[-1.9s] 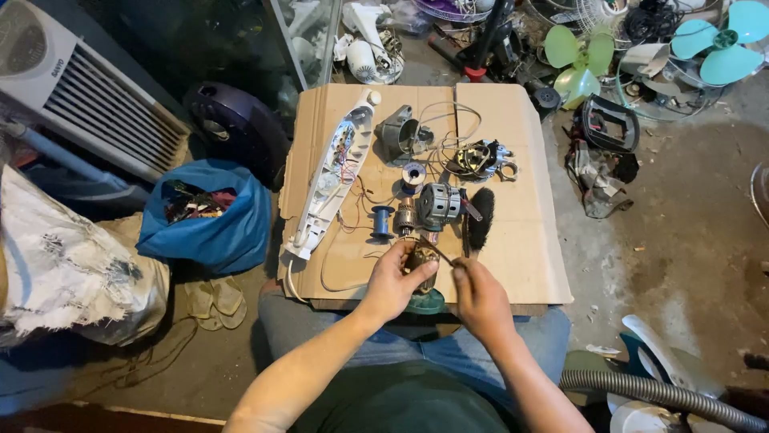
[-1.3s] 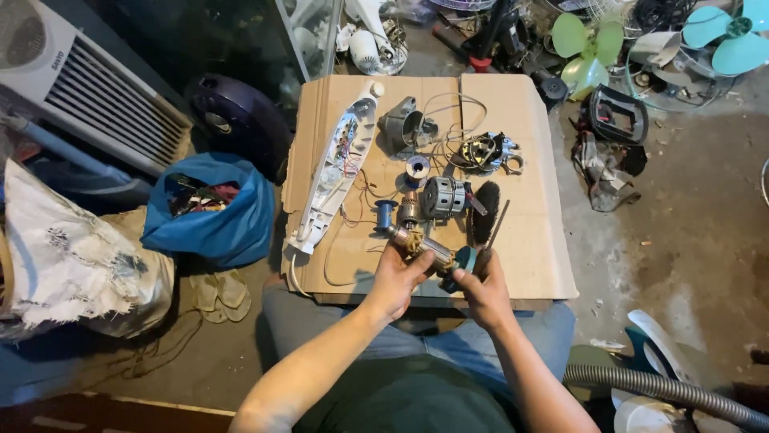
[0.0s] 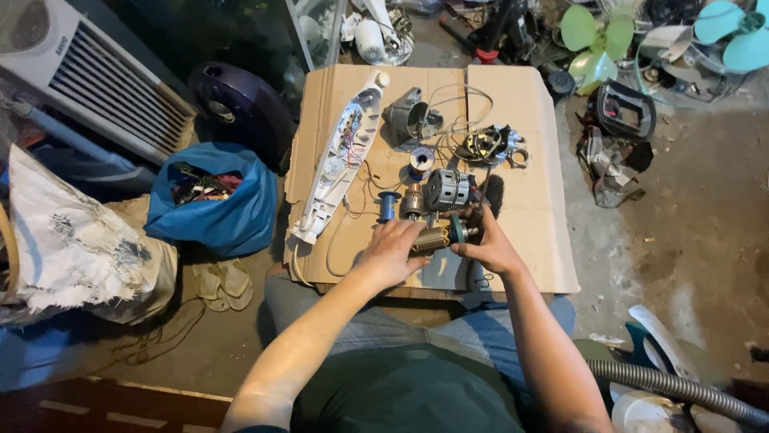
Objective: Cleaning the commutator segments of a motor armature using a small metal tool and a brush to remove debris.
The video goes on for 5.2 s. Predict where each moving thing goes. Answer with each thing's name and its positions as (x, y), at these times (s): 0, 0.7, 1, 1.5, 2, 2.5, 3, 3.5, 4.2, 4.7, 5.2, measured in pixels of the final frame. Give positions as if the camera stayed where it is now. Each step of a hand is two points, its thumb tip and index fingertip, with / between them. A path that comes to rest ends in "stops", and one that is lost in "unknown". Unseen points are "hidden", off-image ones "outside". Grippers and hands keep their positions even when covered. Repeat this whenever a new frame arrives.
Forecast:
thin metal file: (484, 198) (504, 250) (473, 276) (470, 254) (471, 254) (451, 257) (436, 242) (437, 248) (427, 266) (431, 268) (424, 267)
left hand: (425, 262)/(424, 223) (438, 257)/(451, 271) (455, 258)/(450, 279) (435, 265)/(412, 254) (409, 277)/(402, 240) (412, 267)/(397, 231) (406, 266)/(399, 235) (405, 267)/(398, 236) (402, 269)/(394, 237) (407, 268)/(397, 238) (417, 268)/(398, 245)
right hand: (449, 250)/(462, 215) (436, 258)/(480, 250) (433, 266)/(470, 277) (435, 292)/(459, 286) (465, 277)/(469, 278) (461, 282)/(456, 261) (440, 266)/(434, 245) (439, 273)/(432, 249) (435, 288)/(426, 264) stops

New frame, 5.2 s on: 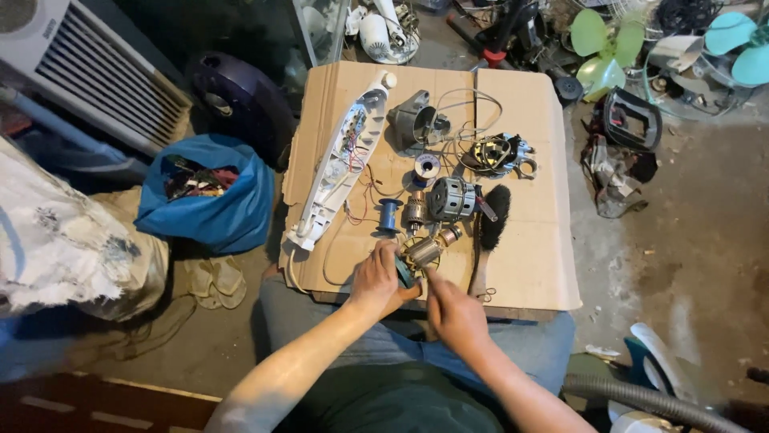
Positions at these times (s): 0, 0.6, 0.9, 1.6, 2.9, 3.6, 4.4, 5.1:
thin metal file: (424, 272) (439, 246) (441, 272) (435, 259) (435, 243) (431, 242) (431, 242) (421, 254)
left hand: (416, 273)/(399, 250) (425, 279)/(395, 247) (432, 281)/(397, 247) (425, 287)/(400, 236) (418, 284)/(407, 251) stops
right hand: (431, 295)/(426, 271) (453, 278)/(444, 254) (444, 290)/(438, 273) (454, 296)/(444, 271) (456, 274)/(444, 252) (446, 269)/(436, 247) (443, 272)/(435, 247) (432, 288)/(427, 258)

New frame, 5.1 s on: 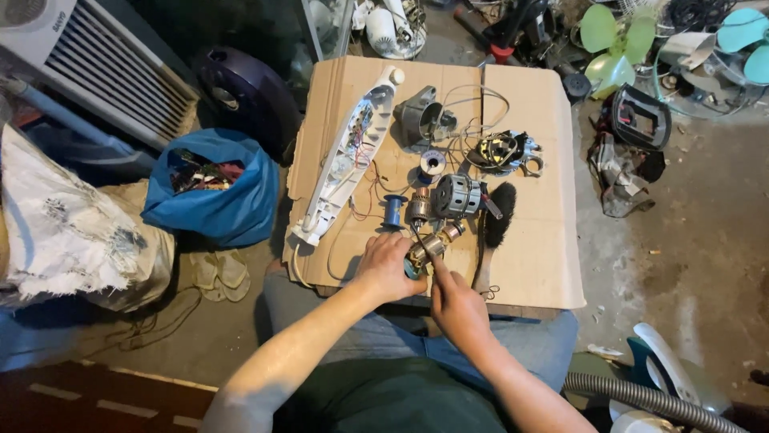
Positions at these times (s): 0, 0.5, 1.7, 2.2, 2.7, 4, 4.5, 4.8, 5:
thin metal file: (427, 251) (439, 248) (435, 256) (434, 252) (425, 255) (428, 260) (432, 248) (435, 256) (436, 265)
right hand: (437, 285)/(432, 256) (448, 283)/(444, 257) (450, 292)/(445, 259) (444, 282)/(441, 249) (440, 298)/(437, 261) (440, 291)/(434, 264) (440, 278)/(437, 254) (443, 287)/(442, 265) (447, 300)/(445, 278)

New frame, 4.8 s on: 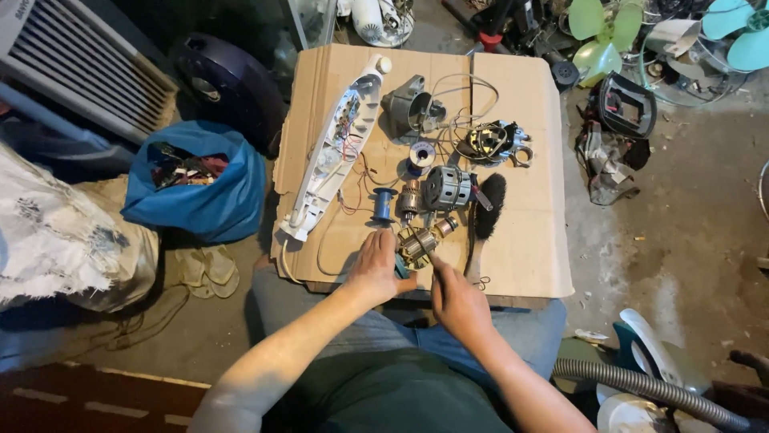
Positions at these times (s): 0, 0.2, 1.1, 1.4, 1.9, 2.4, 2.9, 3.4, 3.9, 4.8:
thin metal file: (427, 251) (428, 260) (434, 243) (436, 248) (431, 237) (434, 244) (415, 258) (408, 252) (420, 249) (426, 244)
left hand: (415, 277)/(395, 251) (413, 274)/(394, 254) (411, 276)/(395, 256) (408, 277)/(394, 253) (408, 277)/(393, 251) (407, 274)/(389, 246) (408, 273)/(391, 244) (416, 260)/(383, 242) (410, 276)/(393, 246) (408, 274)/(391, 245)
right hand: (436, 282)/(434, 261) (439, 295)/(437, 274) (442, 277)/(440, 258) (449, 286)/(446, 265) (441, 265)/(435, 246) (438, 274)/(435, 255) (428, 291)/(425, 272) (419, 283)/(415, 262) (433, 281)/(427, 258) (430, 276)/(431, 254)

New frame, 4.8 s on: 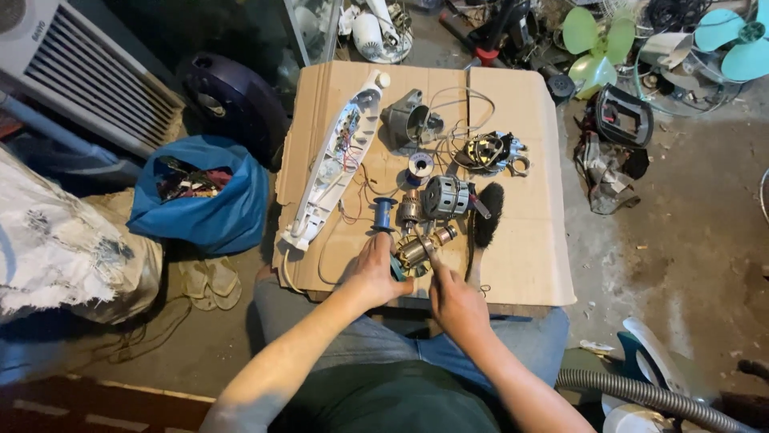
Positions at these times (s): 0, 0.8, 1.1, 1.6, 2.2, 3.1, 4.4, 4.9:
right hand: (432, 283)/(433, 261) (437, 273)/(436, 256) (443, 277)/(441, 263) (440, 275)/(439, 259) (446, 284)/(443, 266) (438, 274)/(437, 258) (443, 271)/(443, 261) (439, 279)/(437, 265)

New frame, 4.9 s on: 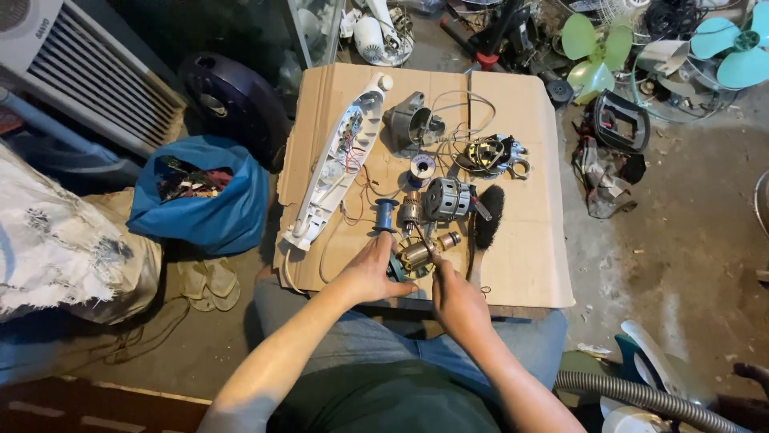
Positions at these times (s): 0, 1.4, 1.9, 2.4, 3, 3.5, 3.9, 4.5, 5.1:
thin metal file: (429, 247) (432, 261) (427, 249) (424, 265) (430, 256) (432, 262) (435, 254) (424, 243) (432, 269)
left hand: (415, 286)/(395, 252) (424, 292)/(390, 257) (434, 287)/(399, 252) stops
right hand: (437, 280)/(435, 266) (439, 288)/(440, 263) (434, 281)/(434, 266) (436, 299)/(434, 279) (439, 287)/(438, 269) (441, 296)/(441, 277) (444, 284)/(445, 275) (432, 275)/(431, 258) (432, 287)/(435, 279)

